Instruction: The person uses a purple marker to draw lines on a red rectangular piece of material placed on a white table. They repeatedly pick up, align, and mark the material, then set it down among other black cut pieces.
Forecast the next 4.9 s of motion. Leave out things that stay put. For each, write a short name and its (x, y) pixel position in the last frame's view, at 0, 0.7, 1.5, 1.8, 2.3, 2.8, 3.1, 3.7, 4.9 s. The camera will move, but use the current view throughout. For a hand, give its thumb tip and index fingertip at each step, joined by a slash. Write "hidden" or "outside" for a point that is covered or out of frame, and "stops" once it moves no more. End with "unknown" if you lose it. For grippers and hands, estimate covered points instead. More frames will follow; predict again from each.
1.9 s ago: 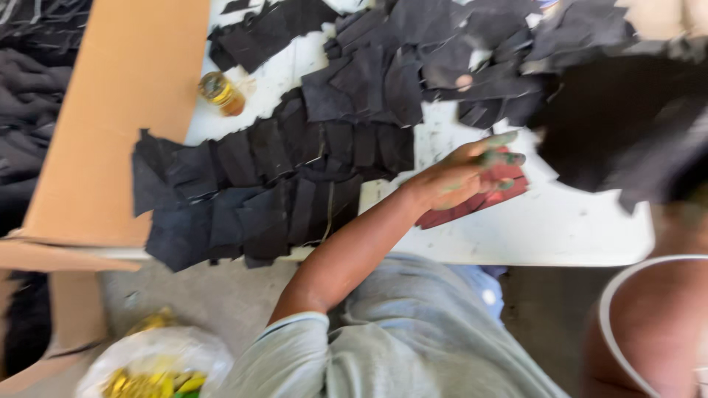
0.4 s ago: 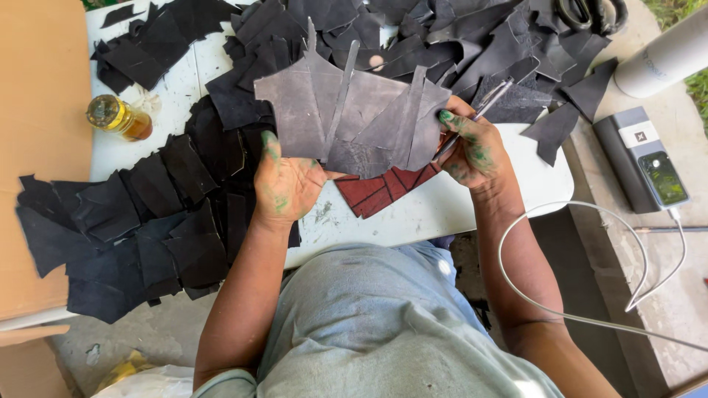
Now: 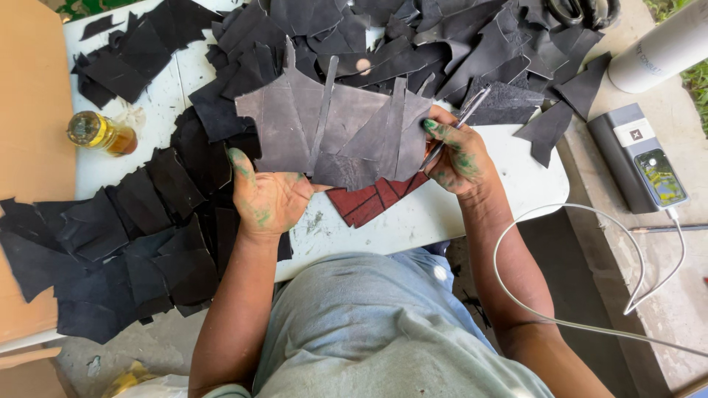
black leather patchwork panel with thin protruding strips: (335, 124) (346, 135) (353, 142) (365, 135) (112, 21) (117, 81) stops
red rectangular template with black lines: (374, 197) (374, 197) (374, 197) (374, 197) (374, 197) (363, 191) (427, 169) (434, 164) (434, 164)
purple marker pen: (459, 122) (462, 103) (476, 116) (506, 119) (491, 128) (424, 146) (493, 129) (356, 169) (299, 147)
left hand: (227, 151)/(300, 122) (235, 158)/(304, 133) (299, 183)/(320, 155) (320, 151)/(319, 130) (102, 28)/(66, 19) (230, 157)/(213, 135) (209, 172)/(192, 153) (288, 117)/(257, 93) unknown
right hand: (431, 123)/(420, 116) (430, 113)/(419, 104) (442, 127)/(435, 119) (465, 123)/(463, 122) (455, 133)/(449, 127) (417, 172)/(447, 146) (477, 154)/(505, 130) (374, 159)/(350, 139) (326, 128)/(294, 108)

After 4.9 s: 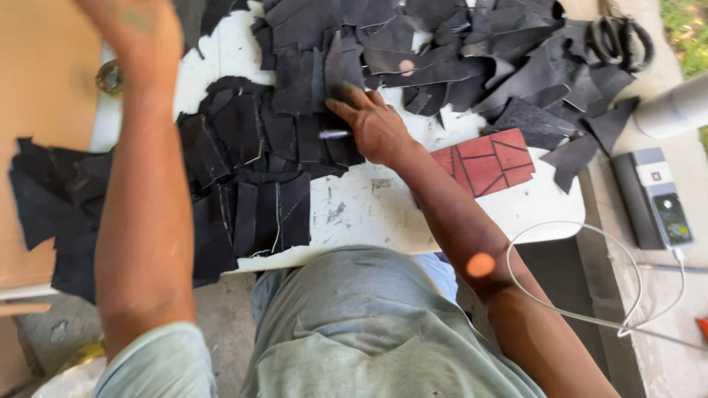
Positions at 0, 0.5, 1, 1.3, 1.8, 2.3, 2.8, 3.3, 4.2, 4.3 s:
purple marker pen: (337, 134) (452, 102) (454, 108) stops
black leather patchwork panel: hidden (388, 164) (407, 196) (405, 198) (414, 218) (413, 183) (390, 187) (391, 191) (436, 183) (436, 183)
small black leather piece: hidden hidden hidden hidden hidden (474, 173) (456, 200) (456, 199) (379, 181) (366, 178)
right hand: (364, 119)/(336, 94) (460, 131)/(449, 114) (498, 171)/(512, 149) (497, 176)/(514, 147) (493, 192)/(434, 183) (497, 178)/(466, 159) (465, 197)/(464, 196) (468, 195)/(465, 180) (487, 195)/(516, 161) (488, 190)/(520, 164)

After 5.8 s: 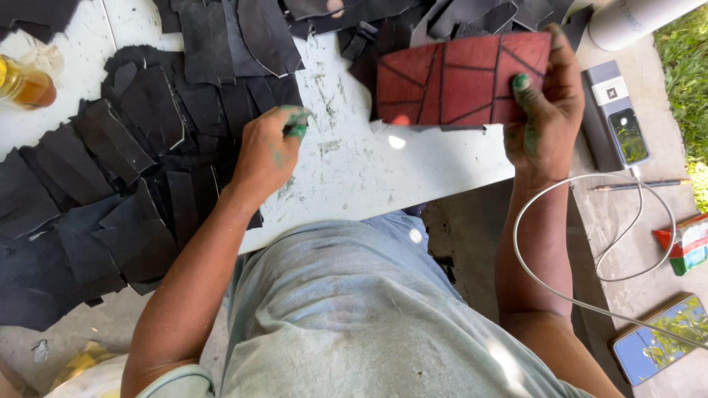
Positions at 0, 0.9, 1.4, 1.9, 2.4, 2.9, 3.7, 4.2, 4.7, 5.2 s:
red rectangular template with black lines: (462, 81) (381, 140) (380, 139) (396, 127) (400, 127) (387, 134) (400, 128) (404, 132) (425, 112) (485, 71)
black leather patchwork panel: (442, 126) (390, 181) (389, 178) (394, 167) (392, 167) (402, 170) (396, 168) (391, 103) (384, 161) (374, 169)
small black leather piece: hidden (313, 152) (308, 139) (314, 109) (313, 107) (317, 151) (311, 143) (321, 150) (321, 149) (307, 158)
left hand: (302, 131)/(307, 109) (317, 128)/(324, 120) (319, 139)/(317, 109) (318, 130)/(314, 119) (316, 130)/(310, 123) (323, 131)/(318, 128) (321, 128)/(316, 112) (331, 139)/(321, 125) (317, 142)/(314, 124) (312, 149)/(316, 117)
right hand: (518, 79)/(548, 26) (444, 127)/(462, 99) (436, 145)/(453, 112) (438, 134)/(455, 92) (441, 126)/(459, 89) (445, 123)/(461, 86) (444, 124)/(459, 85) (422, 143)/(435, 110) (448, 113)/(462, 102) (371, 138)/(378, 67)

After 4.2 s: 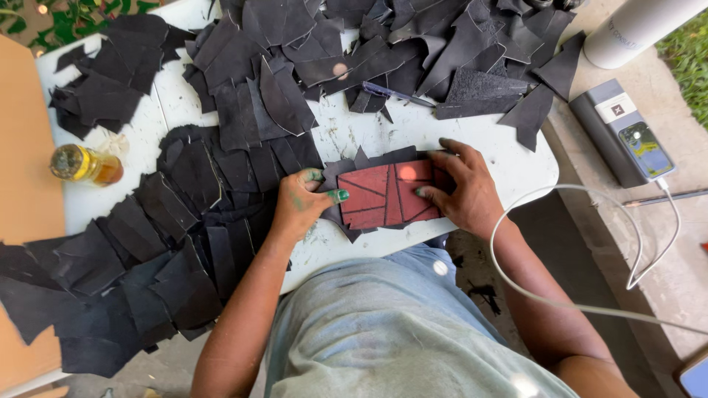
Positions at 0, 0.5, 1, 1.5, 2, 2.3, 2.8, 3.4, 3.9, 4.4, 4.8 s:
red rectangular template with black lines: (393, 193) (409, 176) (445, 146) stops
black leather patchwork panel: (393, 158) (392, 210) (383, 218) (395, 227) (394, 225) (393, 225) (395, 219) (390, 222) (376, 190) (398, 142) (407, 130)
small black leather piece: (334, 205) (334, 204) (322, 212) (337, 221) (338, 220) (341, 214) (341, 212) (343, 201) (330, 178) (317, 158) (321, 160)
left hand: (342, 194)/(333, 182) (329, 198)/(326, 182) (325, 204)/(328, 176) (341, 205)/(339, 180) (348, 208)/(341, 176) (348, 205)/(340, 182) (347, 188)/(348, 180) (351, 185)/(349, 179) (346, 197)/(339, 165) (338, 179)/(327, 146) (339, 177)/(329, 147)
right hand: (425, 191)/(433, 161) (446, 163)/(458, 152) (377, 192)/(377, 130) (362, 208)/(359, 195) (368, 206)/(359, 179) (366, 206)/(357, 177) (370, 186)/(371, 184) (367, 179)/(366, 175) (372, 173)/(378, 156) (378, 178)/(371, 153) (372, 165)/(377, 151)

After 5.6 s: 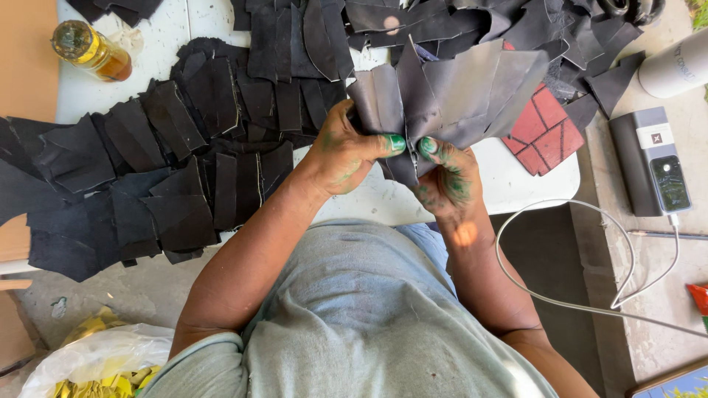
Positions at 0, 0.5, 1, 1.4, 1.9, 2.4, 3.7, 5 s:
black leather patchwork panel: (465, 97) (468, 96) (467, 99) (453, 89) (474, 95) (457, 124) (432, 118) (426, 124)
small black leather piece: (378, 108) (378, 107) (378, 109) (371, 95) (387, 99) (386, 107) (363, 130) (363, 133)
left hand: (396, 142)/(398, 112) (394, 129)/(393, 98) (391, 140)/(376, 86) (396, 148)/(383, 85) (400, 157)/(400, 100) (394, 150)/(385, 108) (376, 165)/(371, 118) (377, 168)/(373, 115)
right hand: (430, 147)/(423, 119) (423, 133)/(426, 118) (417, 141)/(416, 126) (423, 132)/(419, 123) (427, 149)/(425, 146) (409, 152)/(407, 144) (387, 142)/(383, 115) (396, 176)/(395, 144)

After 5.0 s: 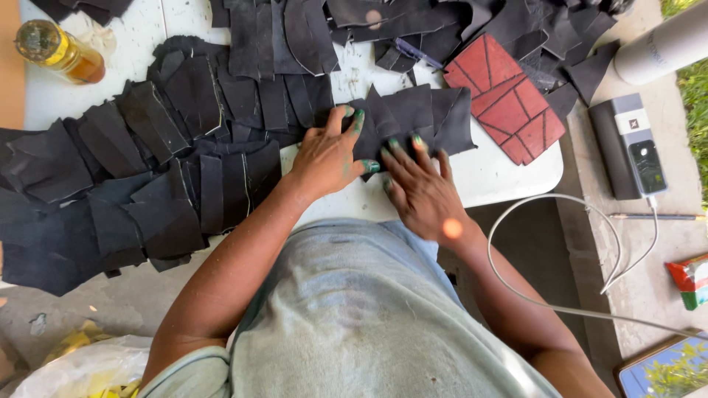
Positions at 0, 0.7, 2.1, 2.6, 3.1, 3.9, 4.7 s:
red rectangular template with black lines: (503, 99) (503, 99) (502, 86) (468, 114) (416, 151) (420, 141) (429, 140)
black leather patchwork panel: (412, 119) (418, 122) (416, 135) (419, 164) (425, 116) (433, 103) (437, 99)
small black leather piece: (348, 130) (349, 130) (356, 133) (363, 142) (351, 126) (345, 113) (350, 118)
left hand: (364, 166)/(358, 112) (362, 165)/(359, 114) (370, 171)/(388, 159) (365, 118)/(359, 84) (370, 143)/(352, 109) (359, 128)/(352, 116) (366, 136)/(356, 107)
right hand: (384, 174)/(382, 141) (375, 149)/(374, 113) (496, 130)/(554, 84) (507, 110)/(509, 95) (457, 161)/(479, 126) (483, 140)/(484, 112) (490, 136)/(497, 103)

